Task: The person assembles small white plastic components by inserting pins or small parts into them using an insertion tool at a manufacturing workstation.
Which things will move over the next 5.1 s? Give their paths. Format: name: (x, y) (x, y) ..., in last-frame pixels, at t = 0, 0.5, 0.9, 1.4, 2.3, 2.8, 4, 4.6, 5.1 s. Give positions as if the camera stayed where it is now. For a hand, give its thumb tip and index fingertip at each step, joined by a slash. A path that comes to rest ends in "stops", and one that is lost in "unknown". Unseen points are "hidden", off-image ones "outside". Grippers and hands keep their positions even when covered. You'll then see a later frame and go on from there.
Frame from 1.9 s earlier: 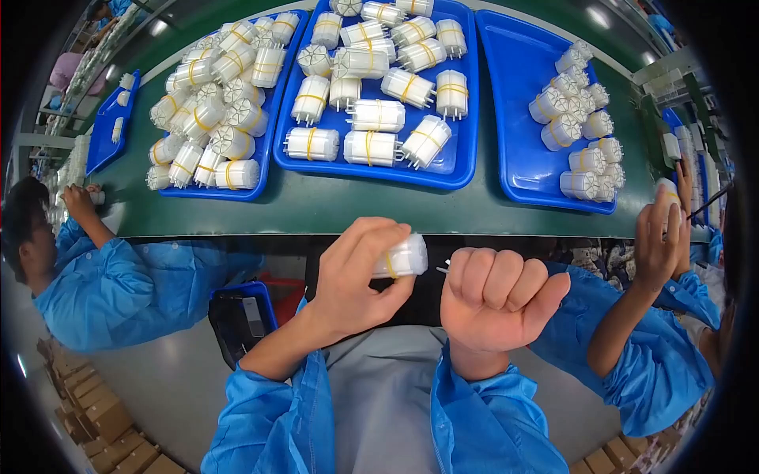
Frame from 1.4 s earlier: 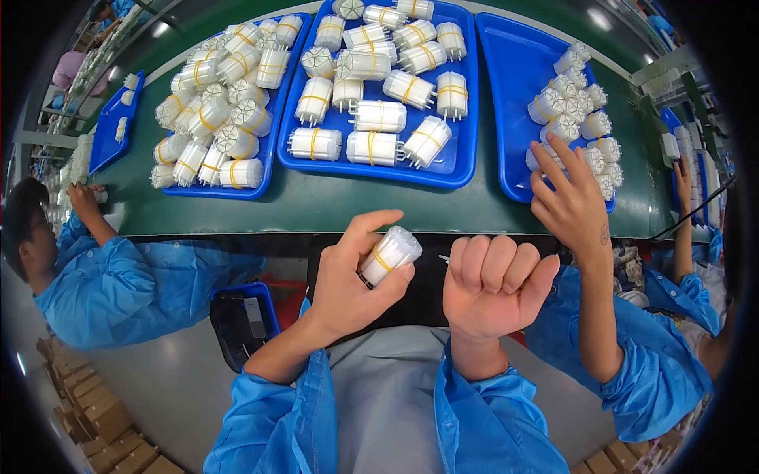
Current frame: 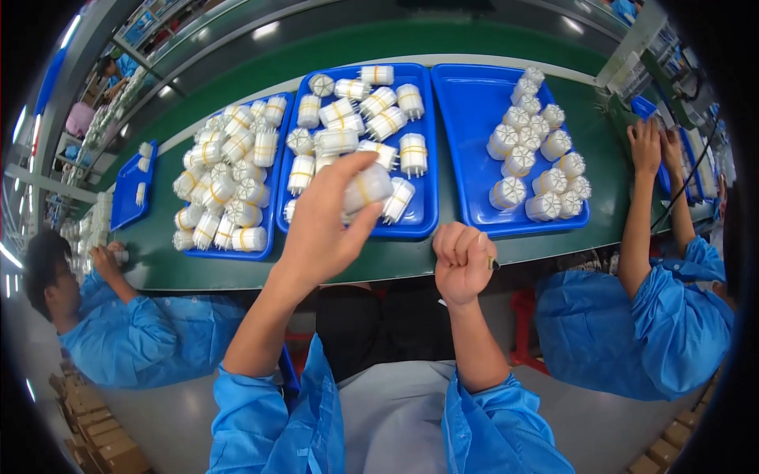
white plastic component bundle with yellow band: (365, 190) hidden hidden hidden (412, 199) stops
white plastic component bundle with yellow band: (508, 193) (508, 193) (508, 193) (446, 219) (421, 275) (420, 280) stops
yellow-handled insertion tool: (472, 257) (477, 256) (486, 255) (475, 252) (498, 284) (481, 276) (473, 273) (479, 287) (479, 278)
left hand: (371, 204)/(371, 159) (415, 216)/(434, 189) (501, 203)/(529, 185) (448, 246)/(448, 197) (443, 293)/(437, 263) (426, 292)/(426, 262) (435, 294)/(429, 269) (434, 306)/(431, 284) (435, 301)/(432, 281)
right hand: (483, 233)/(463, 262) (483, 236)/(460, 263) (494, 237)/(465, 263) (472, 229)/(455, 240) (562, 264)/(511, 302) (531, 242)/(496, 288) (508, 240)/(479, 283) (532, 267)/(491, 302) (519, 247)/(489, 287)

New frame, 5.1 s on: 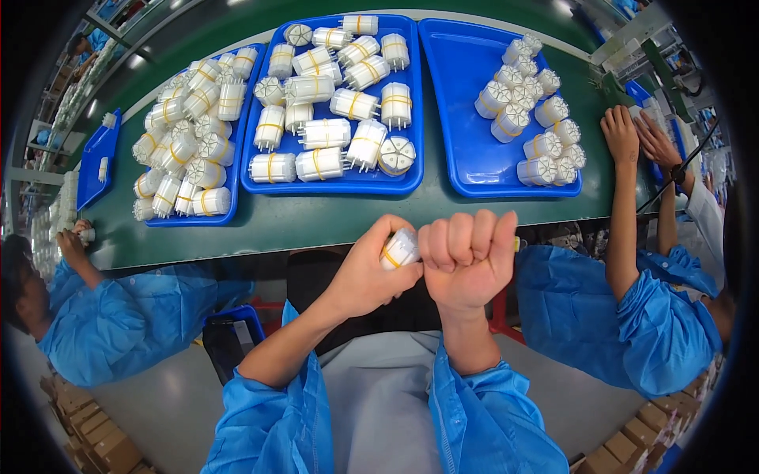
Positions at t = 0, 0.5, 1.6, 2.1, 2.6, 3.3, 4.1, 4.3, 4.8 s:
white plastic component bundle with yellow band: (400, 249) (396, 257) (392, 265) (391, 272) (388, 261) (389, 271) (354, 45) (390, 18) (389, 21)
yellow-handled insertion tool: (471, 246) (474, 259) (477, 264) (471, 272) (462, 250) (463, 251) (463, 228) (457, 215) (448, 217)
left hand: (420, 270)/(416, 248) (419, 277)/(421, 253) (410, 282)/(417, 241) (414, 296)/(417, 262) (409, 280)/(412, 249) (394, 291)/(409, 239) (362, 57)/(353, 17) (390, 24)/(389, 1) (462, 55)/(470, 34)
right hand: (516, 214)/(481, 256) (527, 235)/(487, 273) (533, 236)/(493, 274) (525, 244)/(482, 284) (503, 211)/(473, 259) (510, 223)/(479, 259) (467, 206)/(451, 238) (441, 191)/(437, 225) (430, 193)/(424, 226)

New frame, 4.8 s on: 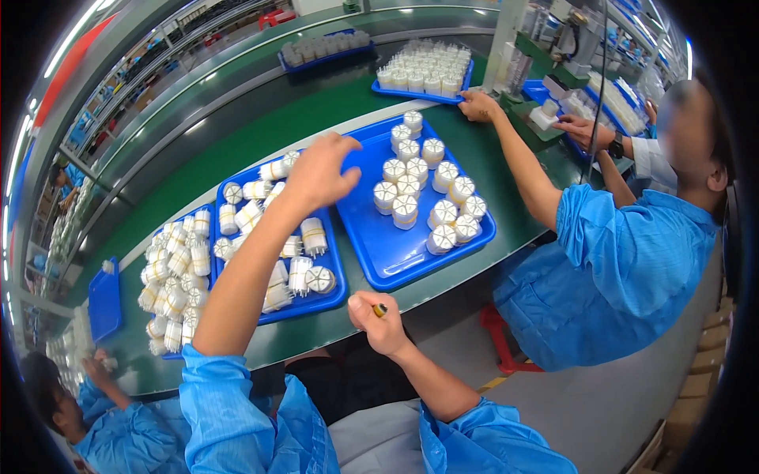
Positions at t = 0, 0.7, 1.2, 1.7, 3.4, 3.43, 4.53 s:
white plastic component bundle with yellow band: (385, 197) (357, 240) (325, 346) (285, 387) (337, 376) (335, 374) (335, 365)
left hand: (350, 169)/(351, 146) (358, 251)/(354, 222) (315, 356)/(326, 328) (261, 390)/(285, 360) (348, 372)/(345, 369) (346, 373)/(341, 369) (344, 373)/(330, 349)
right hand: (352, 298)/(362, 322) (357, 293)/(353, 298) (398, 293)/(377, 321) (370, 266)/(368, 301) (351, 287)/(350, 317) stops

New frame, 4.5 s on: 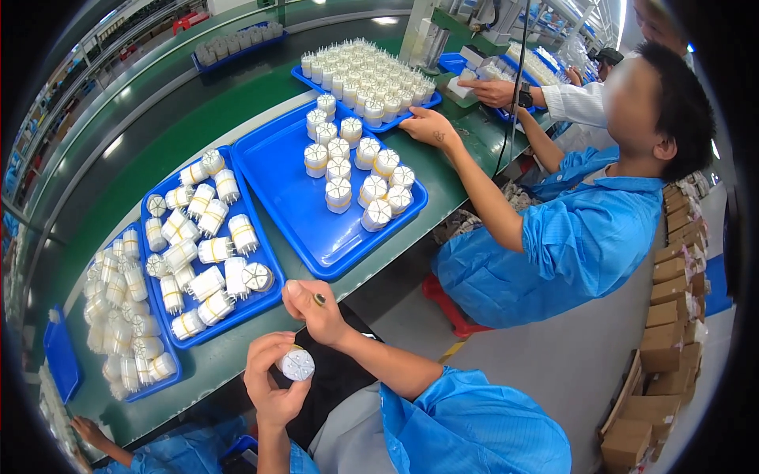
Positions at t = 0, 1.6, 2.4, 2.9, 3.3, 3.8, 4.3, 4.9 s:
white plastic component bundle with yellow band: (295, 364) (289, 362) (290, 361) (277, 366) (283, 364) (285, 363) (288, 361) (294, 355)
left hand: (307, 370)/(287, 348) (307, 371)/(280, 337) (307, 372)/(279, 336) (288, 371)/(278, 338) (294, 369)/(285, 341) (298, 367)/(290, 341) (303, 365)/(295, 341) (307, 361)/(298, 323)

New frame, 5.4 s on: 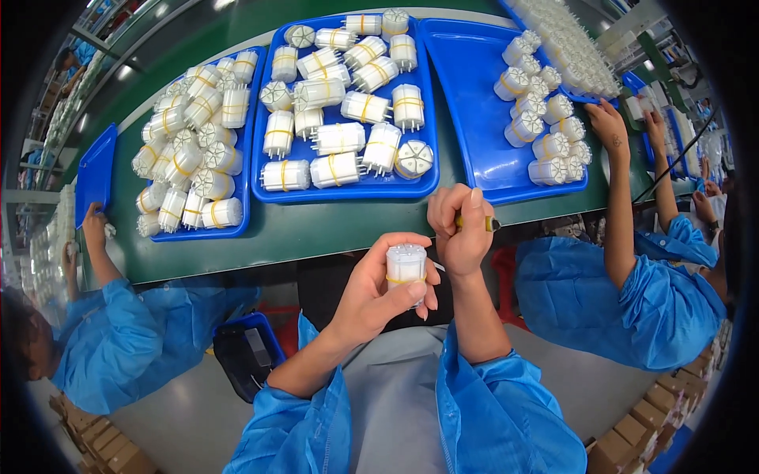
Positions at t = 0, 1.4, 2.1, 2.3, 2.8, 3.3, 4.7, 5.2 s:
white plastic component bundle with yellow band: (406, 271) (422, 274) (424, 277) (422, 287) (403, 288) (393, 272) (398, 278) (373, 239)
left hand: (422, 287)/(425, 240) (439, 290)/(437, 243) (429, 292)/(431, 251) (420, 289)/(431, 259) (426, 296)/(421, 282) (372, 288)/(406, 224) (392, 290)/(403, 244) (378, 251)/(378, 189)

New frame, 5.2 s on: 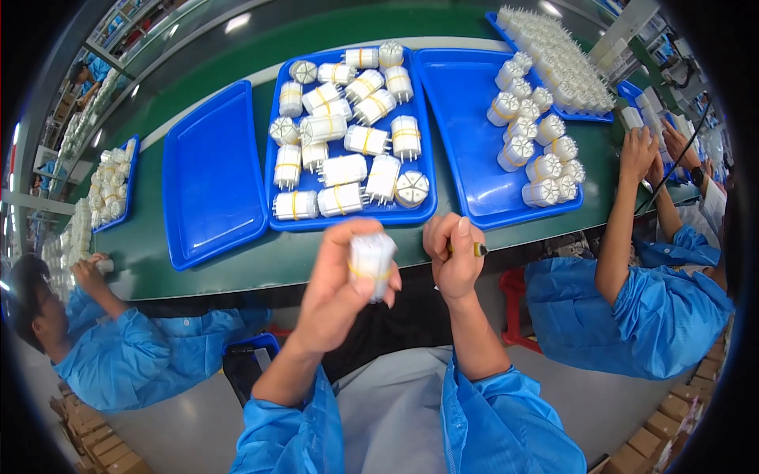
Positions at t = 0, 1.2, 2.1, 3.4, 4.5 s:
white plastic component bundle with yellow band: (370, 264) (411, 108) stops
white plastic component bundle with yellow band: (515, 153) (515, 153) (430, 216) (378, 252) (378, 272)
left hand: (373, 275)/(375, 219) (494, 160)/(523, 135) (434, 239)/(430, 196) (383, 269)/(377, 211) (381, 282)/(383, 237)
right hand: (463, 218)/(441, 251) (439, 219)/(424, 247) (443, 227)/(428, 202) (450, 220)/(416, 224) (448, 219)/(416, 223)

